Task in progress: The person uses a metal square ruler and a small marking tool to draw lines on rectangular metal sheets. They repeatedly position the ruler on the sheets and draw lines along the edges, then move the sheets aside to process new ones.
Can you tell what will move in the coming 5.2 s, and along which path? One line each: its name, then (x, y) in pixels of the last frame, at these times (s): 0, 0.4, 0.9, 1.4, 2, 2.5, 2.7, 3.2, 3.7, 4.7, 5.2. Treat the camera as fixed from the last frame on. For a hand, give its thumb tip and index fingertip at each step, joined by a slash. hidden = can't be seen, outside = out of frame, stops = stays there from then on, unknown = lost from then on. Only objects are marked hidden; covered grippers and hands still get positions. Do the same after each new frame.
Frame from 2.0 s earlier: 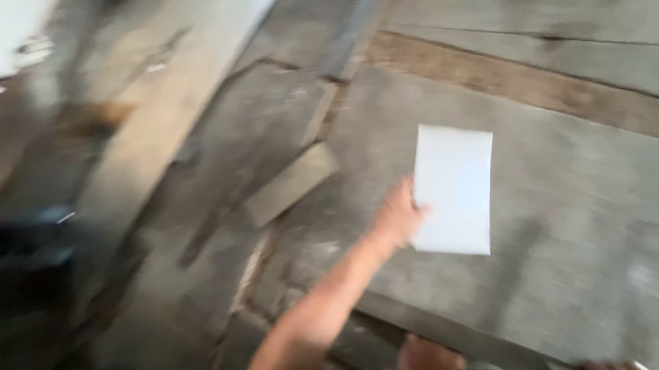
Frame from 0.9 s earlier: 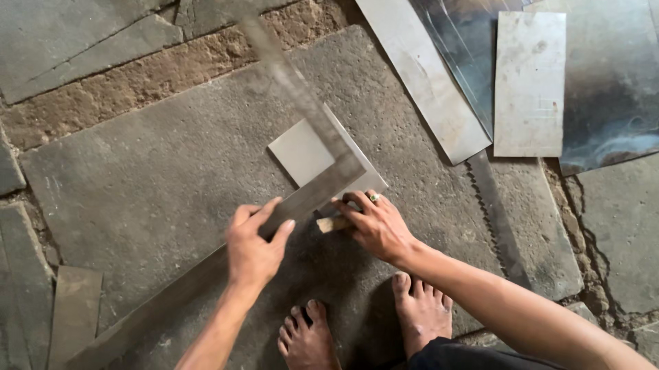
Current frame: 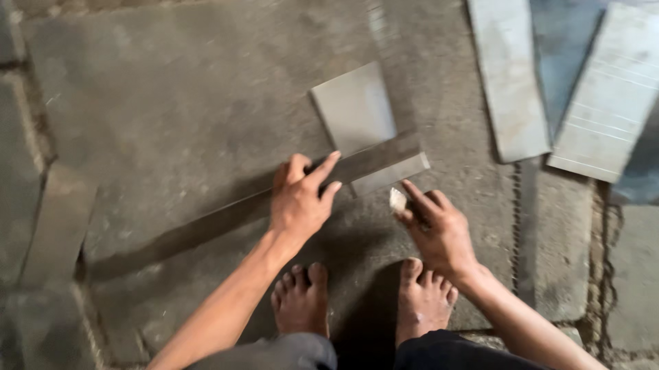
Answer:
L-shaped metal square ruler: (314, 179) (311, 182) (313, 182) (313, 182) (313, 182) (313, 181) (307, 181) (286, 133) (289, 133) (295, 129) (295, 129)
small marking tool: (402, 202) (407, 193) (397, 178) (397, 178) (369, 190) (373, 214) (375, 224) (379, 249) (378, 246) (357, 176) (347, 142)
left hand: (338, 185)/(337, 155) (337, 186)/(342, 154) (336, 186)/(342, 153) (336, 186)/(342, 152) (336, 187)/(342, 151) (336, 184)/(341, 150) (334, 180)/(334, 148) (318, 138)/(312, 103) (320, 141)/(315, 107) (323, 140)/(322, 104) (324, 139)/(323, 103)
right hand: (397, 215)/(403, 179) (401, 198)/(404, 179) (397, 186)/(399, 171) (395, 198)/(403, 189) (372, 199)/(370, 182) (374, 254)/(380, 240) (375, 276)/(378, 261) (376, 254)/(378, 240) (375, 250)/(376, 236) (382, 134)/(403, 141) (346, 149)/(349, 133)

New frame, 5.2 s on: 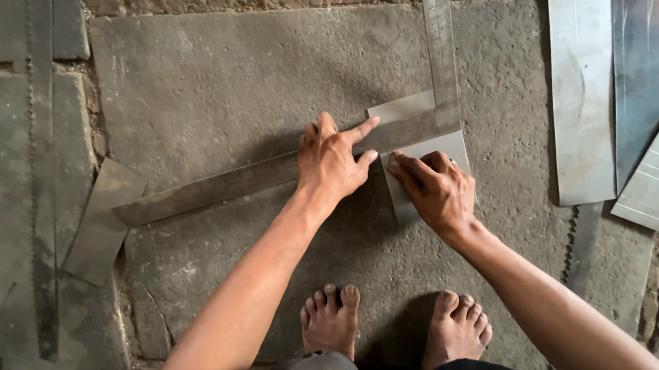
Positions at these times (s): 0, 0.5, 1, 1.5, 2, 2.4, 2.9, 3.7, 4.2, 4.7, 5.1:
L-shaped metal square ruler: (345, 147) (345, 147) (317, 252) (300, 266) (305, 267) (305, 265) (305, 264) (310, 271) (310, 271) (321, 265) (333, 264)
small marking tool: (395, 163) hidden hidden hidden hidden hidden hidden (414, 176) (418, 230) (388, 252) (391, 255)
left hand: (372, 158)/(375, 121) (373, 155)/(375, 119) (353, 250)/(350, 218) (273, 282)/(250, 262) (276, 284)/(253, 264) (278, 283)/(255, 261) (280, 280)/(257, 258) (396, 226)/(371, 151) (390, 222)/(368, 159) (271, 285)/(246, 264) (280, 287)/(254, 265)
right hand: (394, 171)/(398, 155) (390, 196)/(401, 184) (395, 253)/(395, 213) (376, 262)/(375, 229) (380, 263)/(378, 231) (378, 263)/(377, 230) (381, 261)/(378, 228) (418, 191)/(421, 151) (429, 265)/(419, 224) (402, 263)/(394, 229) (407, 260)/(404, 229)

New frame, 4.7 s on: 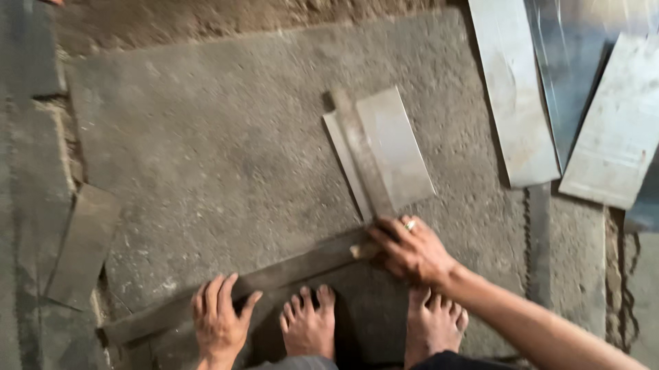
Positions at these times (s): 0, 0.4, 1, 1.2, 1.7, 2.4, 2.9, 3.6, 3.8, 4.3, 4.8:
small rectangular metal sheet: (379, 154) (379, 154) (379, 154) (379, 154) (379, 154) (379, 154) (379, 154) (354, 159) (354, 146) stops
L-shaped metal square ruler: (299, 268) (310, 266) (309, 266) (310, 265) (308, 264) (315, 253) (313, 260) (366, 287) (354, 278) (302, 234) (309, 232)
small marking tool: (364, 251) (367, 253) (369, 251) (369, 248) (375, 241) (376, 144) (364, 247) (427, 266) (414, 256) (369, 213) (369, 217)
left hand: (255, 295)/(229, 277) (265, 296)/(237, 276) (268, 296)/(241, 276) (269, 294)/(242, 274) (276, 285)/(249, 256) (390, 214)/(364, 125) (360, 182)/(345, 120) (378, 206)/(365, 134) (383, 193)/(345, 127) (284, 259)/(276, 225) (274, 256)/(253, 235)
right hand: (378, 260)/(366, 227) (383, 257)/(376, 227) (387, 256)/(378, 225) (388, 254)/(378, 223) (389, 246)/(387, 214) (407, 189)/(391, 137) (398, 252)/(378, 223) (440, 290)/(434, 249) (430, 279)/(422, 238) (379, 228)/(373, 192) (382, 226)/(379, 194)

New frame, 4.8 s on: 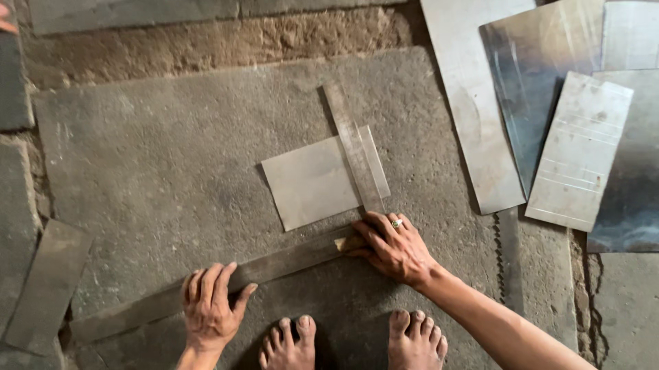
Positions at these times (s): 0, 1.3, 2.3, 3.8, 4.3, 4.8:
L-shaped metal square ruler: (288, 261) (289, 259) (292, 260) (270, 211) stops
small marking tool: (348, 244) (400, 199) (340, 231) (365, 229) (350, 208) (352, 207)
left hand: (254, 285)/(231, 265) (313, 238)/(297, 197) (329, 193)/(317, 161) (286, 218)/(283, 186) stops
right hand: (360, 251)/(356, 220) (400, 211)/(399, 183) (381, 251)/(364, 223) (364, 238)/(365, 215) (354, 218)/(353, 202) (352, 262)/(359, 251)

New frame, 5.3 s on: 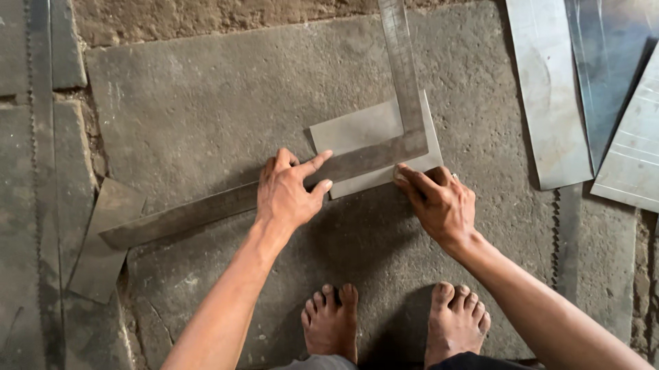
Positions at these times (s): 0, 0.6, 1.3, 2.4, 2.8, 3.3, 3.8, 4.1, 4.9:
L-shaped metal square ruler: (319, 173) (305, 160) (298, 132) (308, 132) (308, 132) (307, 131) (298, 227) (294, 238) (298, 241)
small marking tool: (401, 176) (404, 225) (415, 226) (385, 137) (391, 135) hidden hidden hidden (365, 229)
left hand: (329, 185)/(329, 154) (324, 168)/(317, 140) (317, 143)/(308, 112) (325, 146)/(317, 116) (325, 144)/(317, 113) (324, 143)/(316, 114) (325, 229)/(316, 199) (282, 257)/(255, 225) (277, 260)/(251, 239)
right hand: (401, 184)/(402, 167) (405, 236)/(403, 222) (415, 235)/(414, 217) (385, 148)/(390, 143) (393, 146)/(396, 132) (393, 196)/(399, 187) (378, 222)/(376, 184) (364, 234)/(362, 201) (373, 238)/(367, 206)

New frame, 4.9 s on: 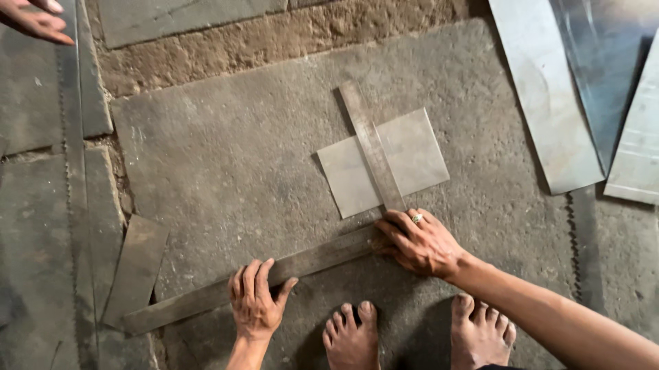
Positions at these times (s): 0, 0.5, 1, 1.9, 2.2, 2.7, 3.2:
small marking tool: (379, 244) hidden hidden (365, 238) (374, 239) (372, 241) (373, 235)
left hand: (295, 280)/(269, 260) (295, 273)/(267, 248) (400, 218)/(366, 143) (291, 275)/(268, 251) (284, 275)/(263, 258) (284, 278)/(262, 258) (290, 273)/(263, 247)
right hand: (387, 251)/(379, 221) (384, 243)/(382, 209) (408, 166)/(406, 127) (382, 249)/(371, 217) (389, 248)/(384, 215) (388, 247)/(381, 215) (394, 236)/(385, 207)

